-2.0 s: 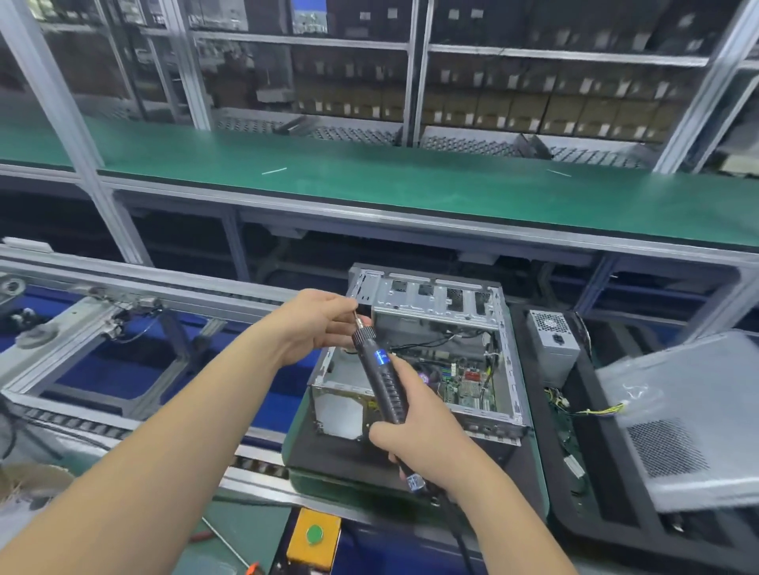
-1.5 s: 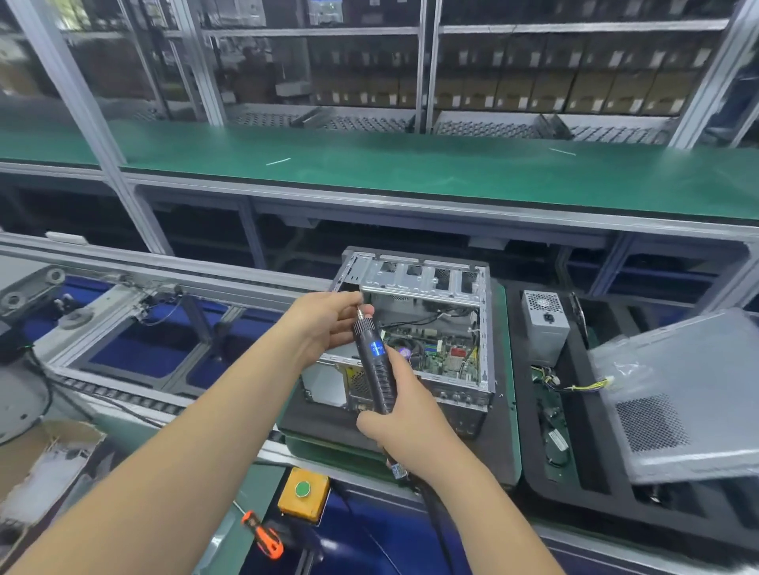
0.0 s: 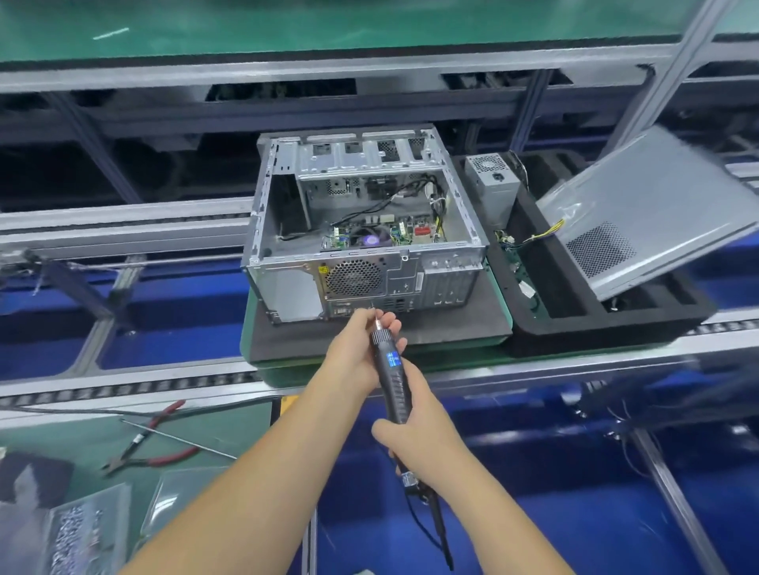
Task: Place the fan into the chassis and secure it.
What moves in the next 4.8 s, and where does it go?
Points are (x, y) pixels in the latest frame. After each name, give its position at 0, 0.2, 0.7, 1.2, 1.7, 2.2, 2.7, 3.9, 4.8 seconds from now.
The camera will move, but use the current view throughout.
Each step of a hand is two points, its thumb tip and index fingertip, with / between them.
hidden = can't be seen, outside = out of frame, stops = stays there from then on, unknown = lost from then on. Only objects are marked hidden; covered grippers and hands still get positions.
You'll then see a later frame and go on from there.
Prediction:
black electric screwdriver: (395, 389) (401, 382) (402, 371) (402, 369) (401, 368) (401, 367) (402, 368) (417, 363) (587, 260)
left hand: (385, 315)/(384, 320) (382, 307)/(390, 312) (385, 301)/(394, 306) (386, 302)/(395, 303) (384, 300)/(394, 300) (376, 219)/(375, 230) (416, 237)/(366, 244) (416, 235)/(380, 263) (494, 268)/(499, 271)
right hand: (379, 430)/(381, 356) (384, 421)/(389, 350) (386, 407)/(391, 342) (386, 402)/(393, 338) (384, 400)/(392, 339) (382, 398)/(398, 336) (385, 396)/(400, 337) (398, 395)/(414, 330) (573, 280)/(573, 241)

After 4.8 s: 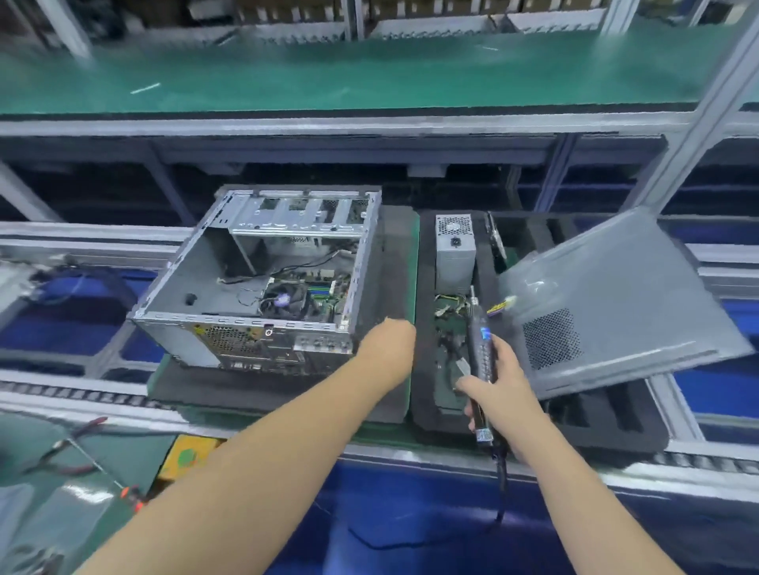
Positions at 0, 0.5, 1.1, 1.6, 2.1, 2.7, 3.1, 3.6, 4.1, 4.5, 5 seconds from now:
black electric screwdriver: (482, 362) (453, 360) (465, 351) (448, 334) (309, 286) (136, 312) (81, 355) (29, 431) (57, 411) (119, 424) (180, 444)
left hand: (388, 350)/(400, 352) (381, 373)/(379, 362) (370, 378)/(373, 378) (404, 326)/(404, 327) (245, 208)/(258, 211) (135, 213)/(153, 224) (87, 213)/(116, 232) (32, 243)/(57, 267) (78, 273)/(87, 288) (156, 325)/(166, 336) (225, 368)/(224, 376)
right hand: (458, 383)/(473, 336) (441, 386)/(444, 333) (451, 376)/(453, 325) (437, 357)/(436, 307) (295, 328)/(289, 248) (116, 356)/(121, 268) (56, 412)/(65, 296) (15, 496)/outside (37, 473)/(35, 348) (71, 472)/(133, 375) (144, 480)/(197, 402)

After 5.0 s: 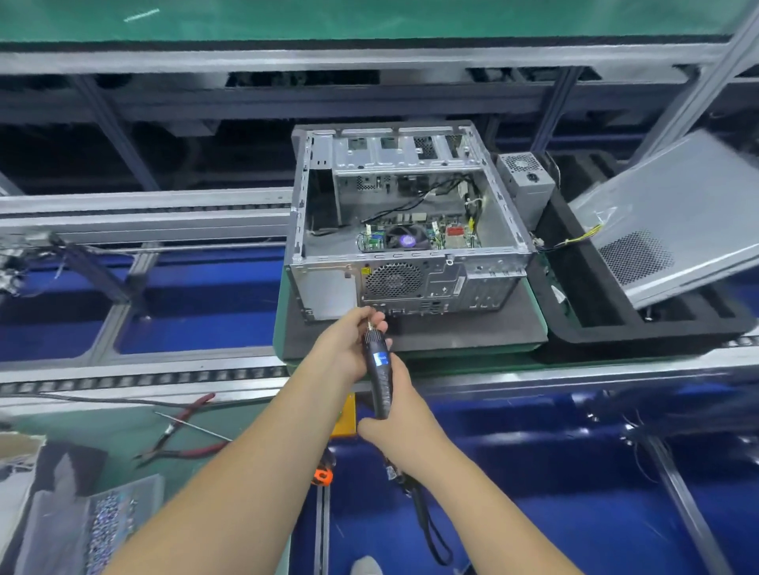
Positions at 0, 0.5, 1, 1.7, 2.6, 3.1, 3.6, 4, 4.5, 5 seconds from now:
black electric screwdriver: (381, 385) (381, 377) (377, 378) (376, 382) (379, 378) (381, 376) (381, 371) (379, 371) (380, 369) (363, 380)
left hand: (378, 313)/(382, 319) (376, 307)/(384, 312) (375, 308)/(382, 315) (377, 310)/(383, 315) (361, 216)/(364, 227) (394, 238)/(363, 274) (393, 240)/(363, 278) (393, 239)/(362, 276) (393, 236)/(366, 273) (309, 252)/(319, 250)
right hand: (359, 424)/(379, 344) (359, 414)/(384, 337) (356, 414)/(382, 340) (356, 419)/(380, 343) (356, 411)/(385, 342) (359, 412)/(390, 343) (370, 405)/(394, 339) (361, 403)/(392, 336) (363, 401)/(393, 334) (344, 400)/(357, 342)

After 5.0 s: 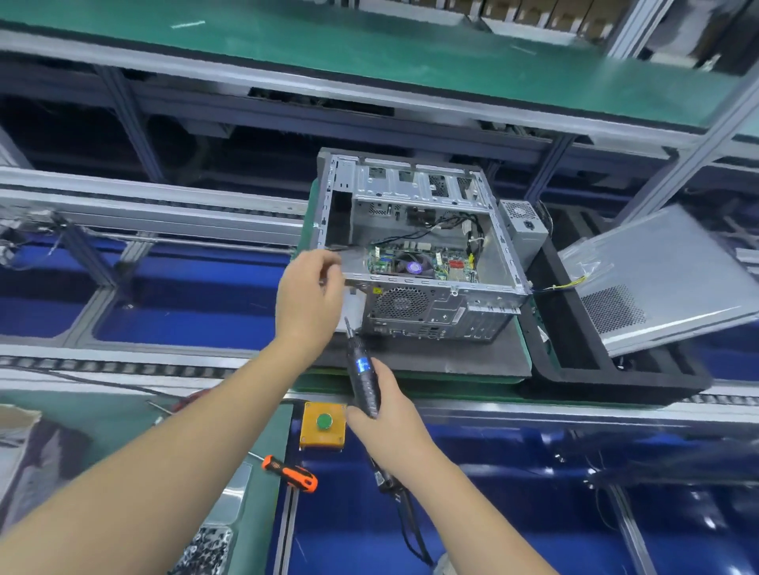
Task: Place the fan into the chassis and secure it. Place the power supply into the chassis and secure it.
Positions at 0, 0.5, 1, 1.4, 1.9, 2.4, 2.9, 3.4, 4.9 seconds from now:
black electric screwdriver: (366, 391) (298, 390) (220, 475) outside outside outside stops
left hand: (332, 267)/(341, 266) (254, 316)/(259, 330) (148, 439)/(148, 443) outside outside (107, 448)/(124, 419) (540, 237)/(553, 238) (570, 228)/(577, 233) (500, 253)/(502, 244)
right hand: (347, 408)/(364, 356) (285, 415)/(283, 354) (220, 497)/(230, 473) outside outside (146, 450)/(120, 453) (601, 240)/(596, 245) (623, 271)/(620, 267) (498, 290)/(493, 285)

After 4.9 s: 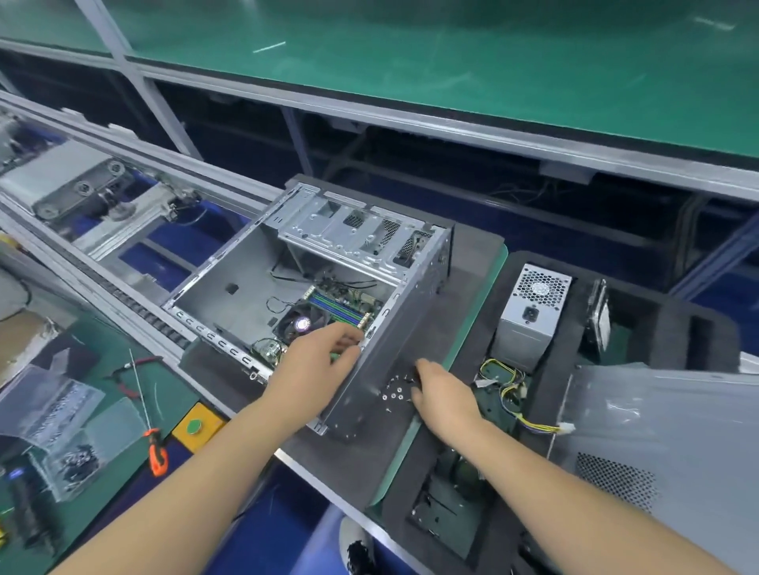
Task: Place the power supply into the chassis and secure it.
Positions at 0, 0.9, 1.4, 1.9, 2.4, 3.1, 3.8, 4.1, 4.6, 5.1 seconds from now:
gray metal power supply with cables: (531, 314) (531, 314) (531, 314) (531, 314) (531, 314) (533, 308) (679, 177) (679, 131) (424, 183) (228, 195)
left hand: (353, 350)/(363, 340) (358, 347)/(367, 335) (436, 333)/(446, 313) (487, 342)/(482, 348) (459, 331)/(455, 346) (416, 372)/(415, 368) (409, 363)/(422, 358) (480, 250)/(479, 250) (396, 189)/(373, 71) (224, 198)/(131, 147)
right hand: (416, 385)/(419, 376) (402, 372)/(417, 380) (432, 324)/(429, 337) (495, 337)/(484, 351) (509, 336)/(512, 339) (506, 301)/(581, 288) (705, 160)/outside (725, 137)/outside (471, 189)/(394, 47) (211, 135)/(283, 149)

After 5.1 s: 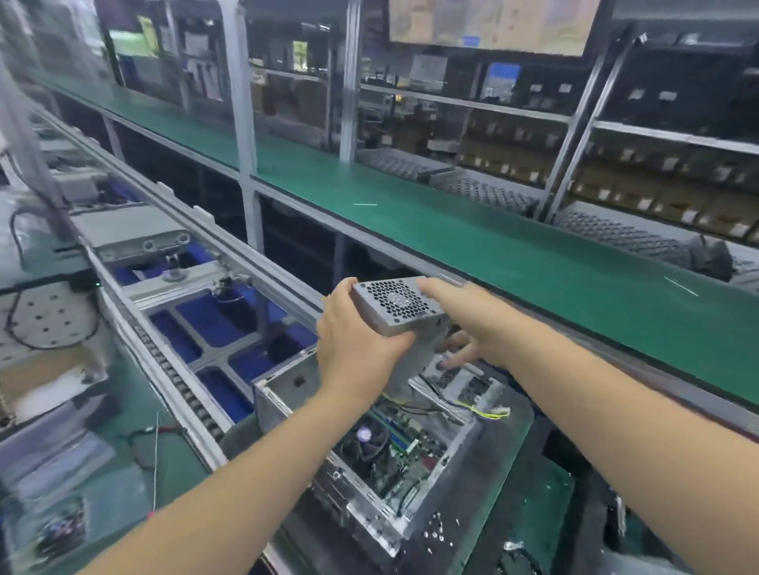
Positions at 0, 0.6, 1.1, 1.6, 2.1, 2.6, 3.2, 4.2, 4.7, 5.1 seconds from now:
gray metal power supply with cables: (400, 325) (356, 332) (350, 323) (351, 332) (343, 311) (330, 297) (326, 332) (305, 341) (332, 341) (354, 333)
left hand: (415, 331)/(356, 280) (332, 322)/(341, 288) (329, 320)/(335, 280) (317, 282)/(311, 272) (299, 273)/(301, 294) (287, 287)/(307, 295) (290, 322)/(312, 338) (271, 321)/(254, 349) (316, 322)/(304, 312) (351, 354)/(330, 308)
right hand: (413, 289)/(434, 302) (381, 302)/(402, 310) (379, 292)/(408, 300) (431, 313)/(414, 313) (385, 396)/(424, 356) (438, 286)/(436, 296) (393, 293)/(405, 314) (363, 343)/(351, 341) (374, 367)/(370, 373) (380, 359)/(373, 353)

